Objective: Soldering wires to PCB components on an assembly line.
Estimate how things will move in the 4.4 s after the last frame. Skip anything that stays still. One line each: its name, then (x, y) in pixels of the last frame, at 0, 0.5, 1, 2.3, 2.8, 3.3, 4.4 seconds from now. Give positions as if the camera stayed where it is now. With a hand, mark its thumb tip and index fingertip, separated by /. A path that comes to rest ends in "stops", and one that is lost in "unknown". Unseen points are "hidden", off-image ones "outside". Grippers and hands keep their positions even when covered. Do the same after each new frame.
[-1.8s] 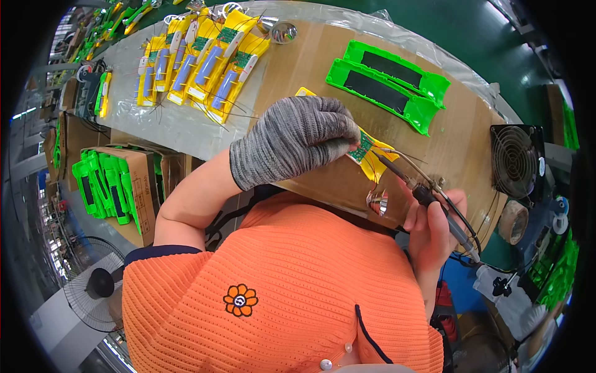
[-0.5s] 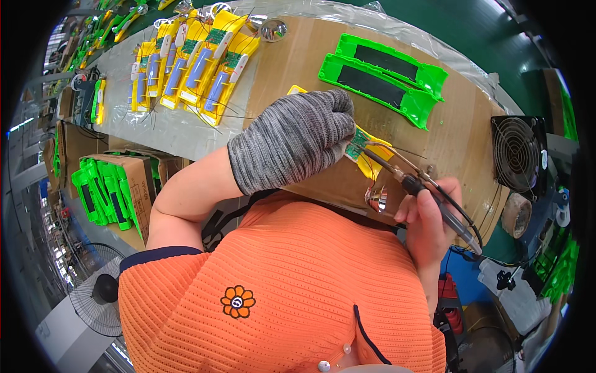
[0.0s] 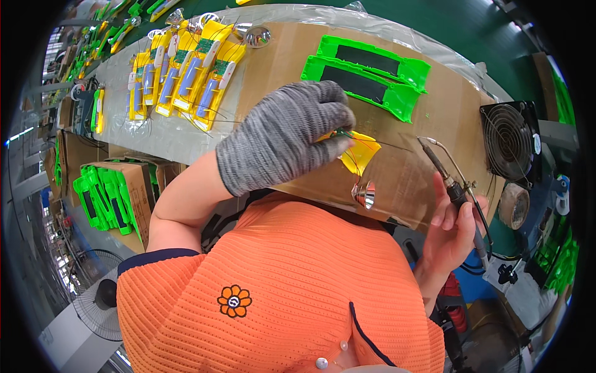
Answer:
soldering iron with solder feed tube: (455, 192) (455, 154) (447, 167) (429, 171) (447, 181) (439, 178) (439, 188)
yellow flashlight housing with circuit board: (343, 139) (335, 140) (335, 140) (335, 140) (335, 140) (368, 159) (351, 144)
green flashlight shell with black panel: (359, 87) (359, 87) (385, 133) (393, 142) (393, 142) (391, 132) (367, 110)
left hand: (345, 145)/(347, 126) (348, 149)/(364, 140) (345, 115)/(347, 106) (357, 123)/(351, 122) (355, 115)/(355, 114) (364, 152)/(374, 141) (382, 144)/(375, 137)
right hand: (468, 204)/(467, 199) (466, 166)/(465, 161) (455, 174)/(459, 173) (439, 175)/(447, 174) (454, 188)/(458, 188) (448, 189)/(448, 183) (446, 194)/(452, 194)

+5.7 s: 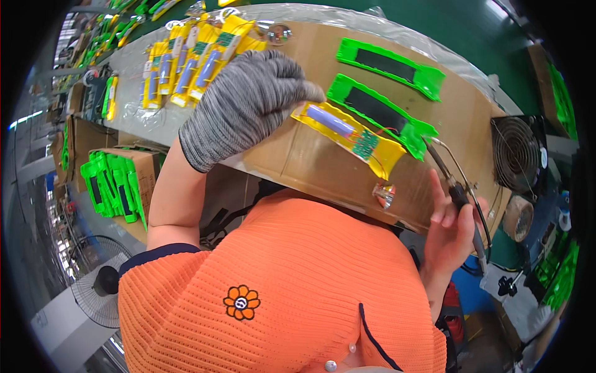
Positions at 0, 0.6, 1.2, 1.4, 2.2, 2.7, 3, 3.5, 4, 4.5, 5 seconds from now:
soldering iron with solder feed tube: (459, 195) (431, 202) (413, 197) (409, 194) (455, 195) (466, 194) (469, 193) (471, 203) (473, 205) (471, 212) (435, 187)
yellow flashlight housing with circuit board: (350, 136) (350, 136) (350, 136) (350, 136) (350, 136) (357, 153) (367, 53) outside stops
green flashlight shell with black panel: (380, 114) (380, 114) (380, 114) (380, 114) (380, 114) (372, 138) (375, 30) outside stops
yellow flashlight housing with circuit board: hidden hidden hidden hidden hidden hidden hidden hidden outside (361, 117) (369, 129)
left hand: (295, 102)/(315, 90) (344, 150)/(352, 142) (350, 145)/(352, 138) (346, 145)/(349, 139) (347, 145)/(348, 139) (329, 143)/(371, 113) (347, 55)/(383, 12) outside outside (319, 109)/(341, 94) (360, 130)/(371, 122)
right hand: (469, 207)/(469, 201) (443, 212)/(444, 208) (422, 204)/(429, 203) (418, 202)/(427, 201) (464, 205)/(463, 203) (474, 204)/(471, 206) (478, 200)/(470, 205) (480, 218)/(464, 212) (481, 215)/(470, 215) (481, 228)/(477, 217) (447, 197)/(447, 190)

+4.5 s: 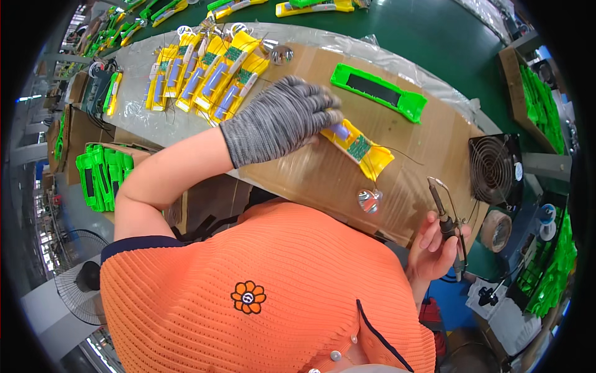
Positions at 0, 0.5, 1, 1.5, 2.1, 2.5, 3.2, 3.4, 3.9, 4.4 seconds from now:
soldering iron with solder feed tube: (447, 227) (412, 204) (413, 199) (401, 193) (400, 191) (451, 209) (459, 190) (449, 170) (440, 197) (420, 186)
green flashlight shell with black panel: (378, 91) (378, 91) (378, 91) (378, 91) (378, 91) (378, 91) (378, 91) (393, 118) (399, 160) (394, 164)
yellow flashlight housing with circuit board: (350, 140) (356, 152) (359, 154) (347, 161) stops
left hand: (314, 131)/(335, 119) (348, 151)/(358, 145) (349, 151)/(358, 147) (347, 150)/(349, 142) (346, 150)/(349, 142) (346, 149)/(349, 142) (398, 163)/(408, 159) (353, 104)/(357, 97) (370, 135)/(376, 132) (366, 140)/(367, 138)
right hand: (455, 241)/(453, 232) (423, 212)/(424, 207) (422, 208)/(427, 205) (408, 199)/(418, 197) (407, 197)/(415, 196) (461, 219)/(457, 217) (468, 202)/(468, 199) (460, 181)/(458, 180) (447, 203)/(451, 200) (427, 191)/(434, 191)

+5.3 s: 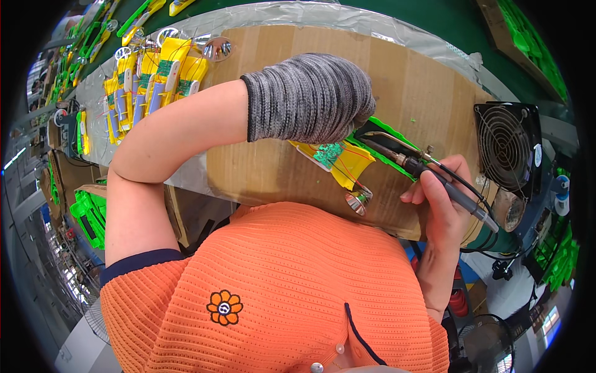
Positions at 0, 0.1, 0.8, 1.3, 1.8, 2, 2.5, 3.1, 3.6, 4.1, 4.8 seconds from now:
soldering iron with solder feed tube: (415, 167) (415, 167) (425, 171) (433, 172) (454, 195) (442, 190) (442, 199) (435, 195) (451, 194) (452, 178) (421, 208)
green flashlight shell with black panel: (382, 145) (382, 145) (382, 145) (382, 145) (394, 148) (389, 139) (408, 163) (408, 163) (408, 163) (383, 129) (360, 116)
left hand: (341, 122)/(339, 119) (342, 121)/(341, 118) (344, 122)/(341, 118) (345, 121)/(344, 118) (338, 151)/(352, 138) (359, 157)/(372, 146) (377, 154)/(377, 145) (384, 153)/(381, 145) (382, 154)/(380, 145) (371, 139)/(363, 124) (316, 160)/(329, 154)
right hand: (424, 174)/(434, 171) (424, 173)/(434, 170) (436, 177)/(443, 174) (442, 178)/(448, 176) (462, 207)/(461, 200) (453, 201)/(450, 196) (448, 207)/(458, 203) (441, 204)/(449, 202) (461, 207)/(459, 202) (463, 190)/(462, 186) (430, 224)/(434, 214)

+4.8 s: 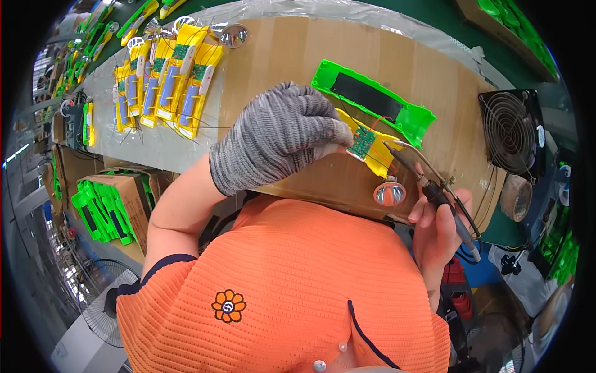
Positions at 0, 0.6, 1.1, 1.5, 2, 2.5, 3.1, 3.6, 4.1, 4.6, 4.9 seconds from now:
soldering iron with solder feed tube: (434, 193) (413, 194) (412, 193) (455, 189) (469, 180) (469, 172) (465, 132) (466, 136) (466, 139) (475, 149) (487, 166)
green flashlight shell with black panel: (372, 100) (372, 100) (372, 100) (372, 100) (365, 121) outside outside stops
yellow flashlight housing with circuit board: (355, 138) (355, 138) (355, 138) (355, 138) (346, 142) outside outside stops
bunch of green flashlight shells: hidden hidden hidden hidden hidden (95, 205) (95, 205) (96, 204) (92, 212) (73, 132) (342, 77)
left hand: (332, 142)/(345, 134) (335, 146)/(346, 137) (340, 144)/(351, 137) (338, 147)/(349, 137) (324, 139)/(363, 102) outside (67, 193)/(45, 182) (118, 211)/(84, 202) (112, 207)/(88, 210) (99, 161)/(60, 129) (305, 103)/(351, 46)
right hand: (444, 208)/(446, 199) (418, 201)/(432, 197) (417, 200)/(431, 198) (465, 199)/(463, 197) (478, 189)/(477, 188) (477, 182)/(475, 189) (481, 146)/(466, 149) (481, 152)/(469, 147) (466, 140)/(457, 146) (482, 159)/(480, 164) (491, 179)/(490, 181)

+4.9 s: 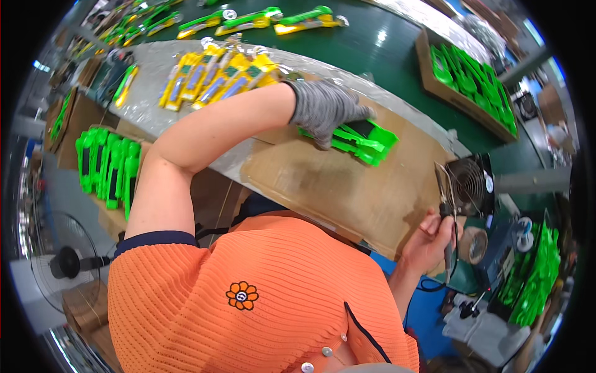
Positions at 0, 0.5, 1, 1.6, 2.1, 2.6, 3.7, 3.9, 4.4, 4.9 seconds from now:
soldering iron with solder feed tube: (446, 211) (440, 211) (442, 212) (413, 187) (383, 202) (373, 195) (364, 191) (365, 191) (364, 190) (369, 192)
bunch of green flashlight shells: (354, 133) (349, 112) stops
yellow flashlight housing with circuit board: (242, 81) (242, 81) (247, 82) (314, 160) (320, 163) stops
left hand: (325, 143)/(366, 114) (336, 168)/(342, 158) (247, 98)/(240, 80) (295, 162)/(310, 148) (311, 166)/(317, 159) stops
right hand: (449, 220)/(448, 222) (443, 220)/(441, 223) (446, 222)/(444, 225) (421, 195)/(421, 195) (392, 207)/(397, 206) (381, 197)/(389, 198) (371, 193)/(379, 192) (372, 191)/(381, 192) (371, 192)/(380, 191) (377, 192)/(385, 192)

